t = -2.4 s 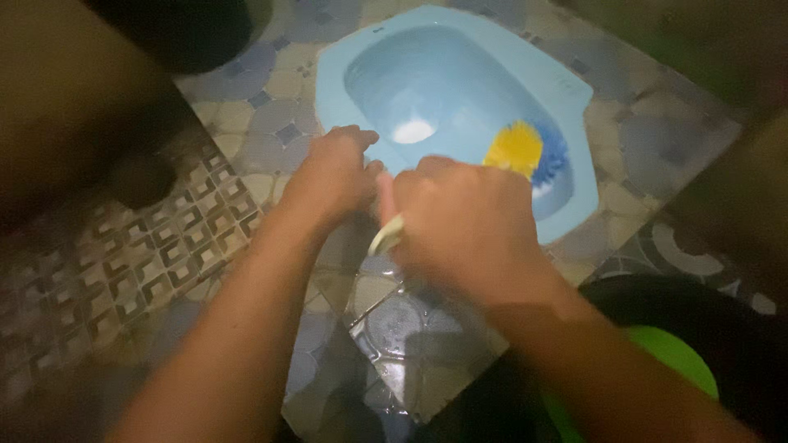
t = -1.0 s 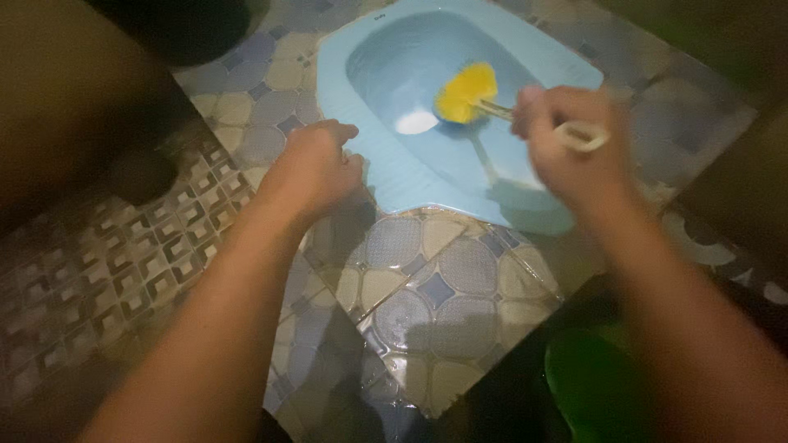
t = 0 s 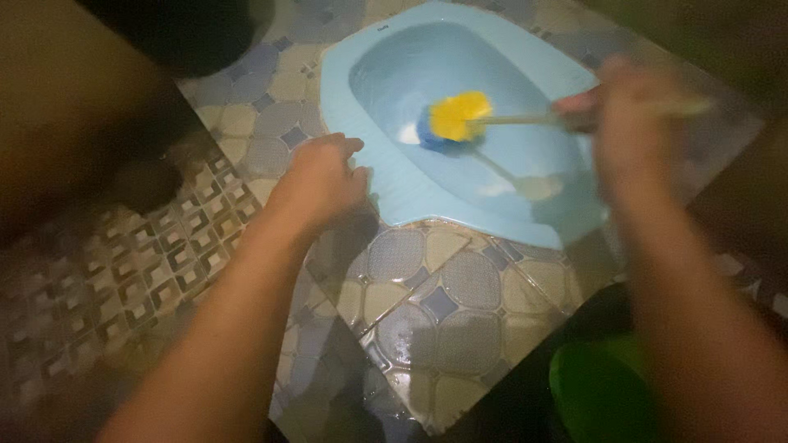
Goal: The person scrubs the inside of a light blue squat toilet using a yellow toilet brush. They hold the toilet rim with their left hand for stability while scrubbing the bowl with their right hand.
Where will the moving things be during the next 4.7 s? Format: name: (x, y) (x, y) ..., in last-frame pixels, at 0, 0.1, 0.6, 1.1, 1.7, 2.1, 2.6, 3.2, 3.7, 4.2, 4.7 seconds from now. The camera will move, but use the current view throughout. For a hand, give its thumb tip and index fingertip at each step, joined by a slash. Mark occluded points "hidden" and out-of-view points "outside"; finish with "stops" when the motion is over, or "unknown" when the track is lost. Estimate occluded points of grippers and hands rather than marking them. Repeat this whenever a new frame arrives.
yellow and blue toilet brush: (490, 121) (476, 127) (480, 125) (541, 142) (537, 140) (525, 148) (483, 122) (477, 116) (464, 116) (493, 116) (523, 146)
right hand: (612, 48)/(579, 89) (567, 82)/(539, 117) (592, 64)/(562, 102) (655, 18)/(615, 68) (586, 55)/(570, 96) (552, 75)/(544, 113) (509, 110)/(509, 141) (491, 121)/(496, 150) (479, 121)/(482, 150) (538, 80)/(527, 116) (542, 45)/(536, 87)

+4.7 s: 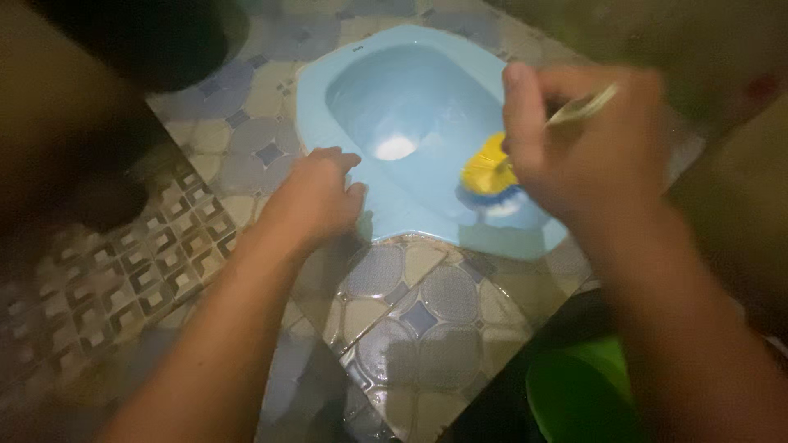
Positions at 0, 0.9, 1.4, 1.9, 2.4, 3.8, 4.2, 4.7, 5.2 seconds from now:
yellow and blue toilet brush: (499, 166) (450, 142) (452, 134) (487, 174) (500, 178) (439, 132) (508, 177) (480, 183) (444, 160)
right hand: (512, 78)/(507, 114) (439, 158)/(465, 180) (427, 165)/(455, 186) (437, 134)/(462, 170) (441, 163)/(467, 189) (433, 148)/(452, 171) (559, 93)/(555, 125) (487, 122)/(492, 164) (500, 139)/(492, 161)

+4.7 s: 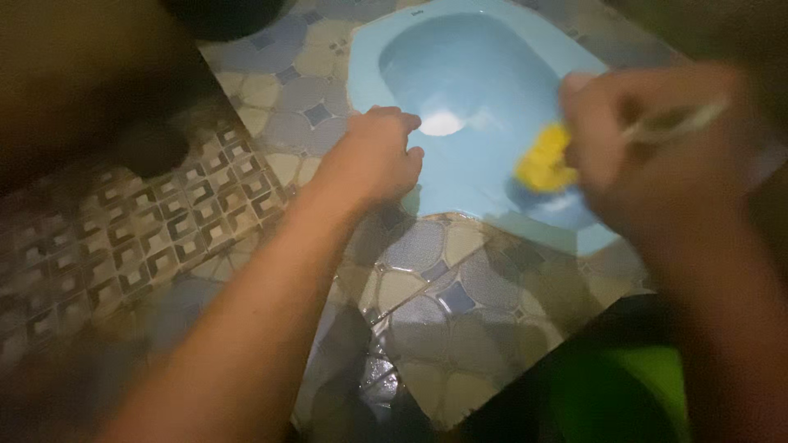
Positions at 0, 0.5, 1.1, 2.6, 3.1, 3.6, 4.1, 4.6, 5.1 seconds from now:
yellow and blue toilet brush: (557, 159) (508, 131) (528, 127) (515, 112) (543, 124) (539, 140) (529, 136) (535, 128) (507, 125)
left hand: (415, 153)/(414, 120) (412, 152)/(411, 119) (416, 153)/(413, 121) (413, 158)/(410, 128) (419, 162)/(416, 130) (413, 163)/(410, 134) (413, 165)/(410, 138) (423, 168)/(415, 142) (421, 188)/(422, 154)
right hand: (580, 89)/(574, 138) (580, 113)/(563, 138) (562, 116)/(559, 150) (464, 155)/(487, 174) (480, 152)/(505, 184) (558, 129)/(574, 174) (574, 96)/(558, 139) (566, 100)/(551, 143) (591, 107)/(564, 130)

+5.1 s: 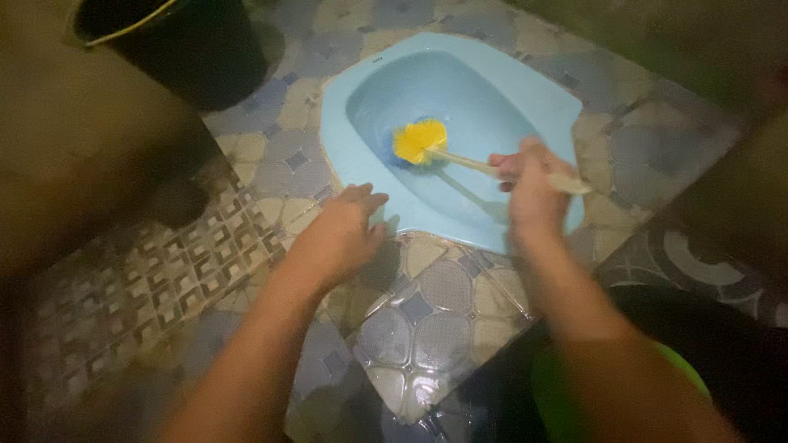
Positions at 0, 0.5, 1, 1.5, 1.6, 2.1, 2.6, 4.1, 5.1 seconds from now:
yellow and blue toilet brush: (456, 160) (449, 167) (471, 167) (498, 175) (456, 145) (451, 181) (459, 169) (463, 152) (444, 128)
left hand: (383, 225)/(383, 194) (386, 237)/(383, 205) (390, 239)/(390, 209) (399, 234)/(397, 212) (398, 235)/(398, 215) (396, 237)/(398, 213) (397, 242)/(401, 217) (394, 214)/(390, 182) (373, 208)/(368, 167)
right hand: (528, 136)/(507, 159) (515, 149)/(497, 172) (518, 129)/(507, 154) (517, 130)/(517, 161) (445, 164)/(458, 183) (465, 144)/(471, 179) (404, 193)/(430, 218) (474, 133)/(481, 169) (436, 138)/(456, 171)

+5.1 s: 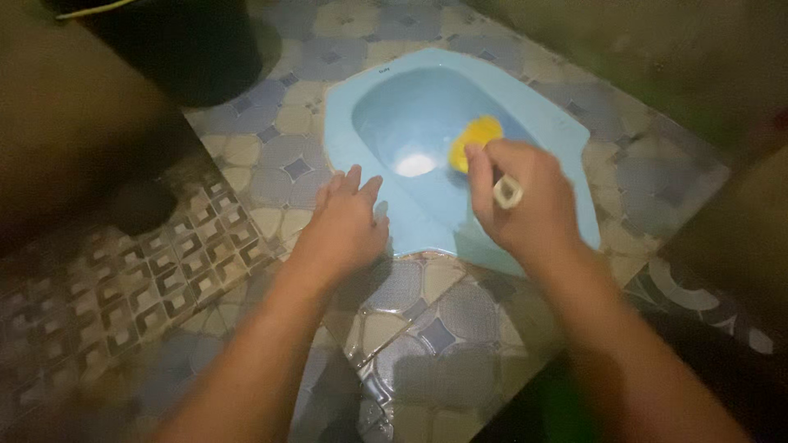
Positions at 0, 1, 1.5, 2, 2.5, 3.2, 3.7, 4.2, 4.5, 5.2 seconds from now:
yellow and blue toilet brush: (475, 140) (491, 194) (506, 192) (513, 196) (512, 193) (510, 186) (505, 194) (505, 221) (458, 160) (480, 180)
left hand: (381, 217)/(376, 175) (379, 222)/(374, 181) (380, 221)/(376, 185) (379, 220)/(372, 184) (377, 220)/(373, 186) (379, 227)/(375, 193) stops
right hand: (467, 150)/(482, 183) (387, 215)/(417, 233) (427, 225)/(454, 254) (414, 234)/(442, 252) (416, 237)/(442, 254) (424, 212)/(451, 244) (422, 232)/(452, 251) (400, 273)/(439, 290) (432, 207)/(453, 219) (445, 215)/(474, 239)

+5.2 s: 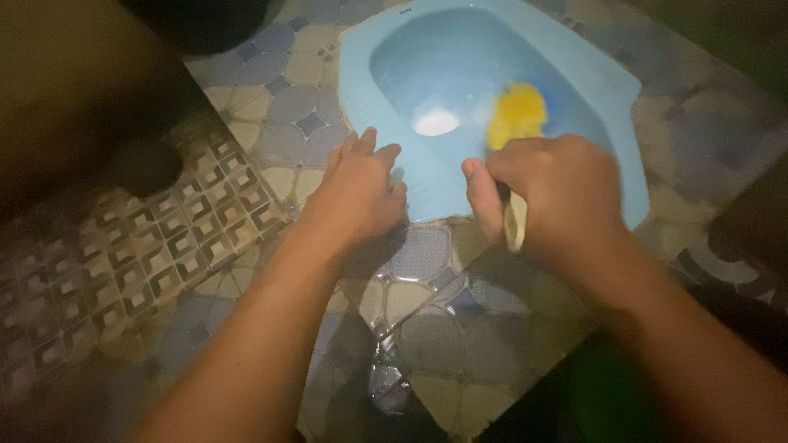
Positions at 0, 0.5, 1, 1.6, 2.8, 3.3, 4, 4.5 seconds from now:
yellow and blue toilet brush: (517, 127) (518, 118) (431, 26) (478, 59) (590, 142) (609, 151) (596, 140) (586, 150)
left hand: (399, 186)/(396, 148) (403, 177)/(398, 146) (304, 150)/(295, 101) (388, 153)/(375, 108) (390, 182)/(374, 133) stops
right hand: (474, 169)/(505, 197) (532, 127)/(542, 160) (375, 87)/(389, 97) (486, 63)/(497, 82) (630, 114)/(620, 158) (683, 65)/(656, 118) (715, 38)/(676, 90) (650, 81)/(651, 139)

